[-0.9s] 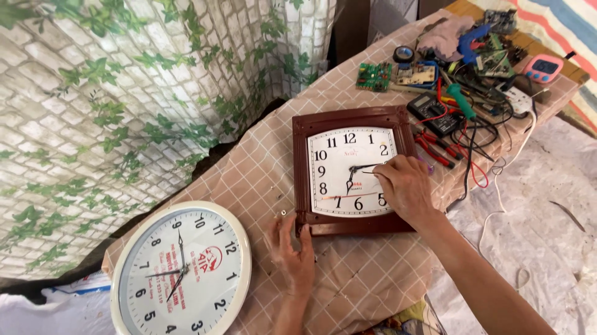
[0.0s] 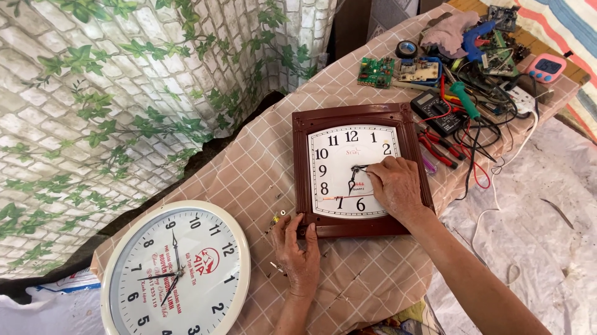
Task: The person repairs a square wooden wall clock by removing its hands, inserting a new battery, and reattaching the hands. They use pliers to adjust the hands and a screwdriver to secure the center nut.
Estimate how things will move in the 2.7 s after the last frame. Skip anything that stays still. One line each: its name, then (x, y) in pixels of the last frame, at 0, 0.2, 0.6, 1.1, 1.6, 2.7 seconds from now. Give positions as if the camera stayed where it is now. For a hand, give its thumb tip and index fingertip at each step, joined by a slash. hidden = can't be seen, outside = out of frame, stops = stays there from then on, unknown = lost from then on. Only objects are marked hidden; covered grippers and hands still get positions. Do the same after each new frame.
small thin screwdriver: (365, 170) (365, 170) (363, 171) (364, 172) (362, 173) (295, 261)
left hand: (310, 225)/(302, 215) (310, 224)/(301, 215) (310, 225)/(300, 216) (309, 225)/(300, 216) (309, 225)/(299, 216) (268, 254)/(268, 252)
right hand: (372, 173)/(369, 172) (371, 174)/(369, 172) (370, 175)/(368, 174) (370, 176)/(368, 175) (370, 179)/(369, 178) (324, 265)/(322, 260)

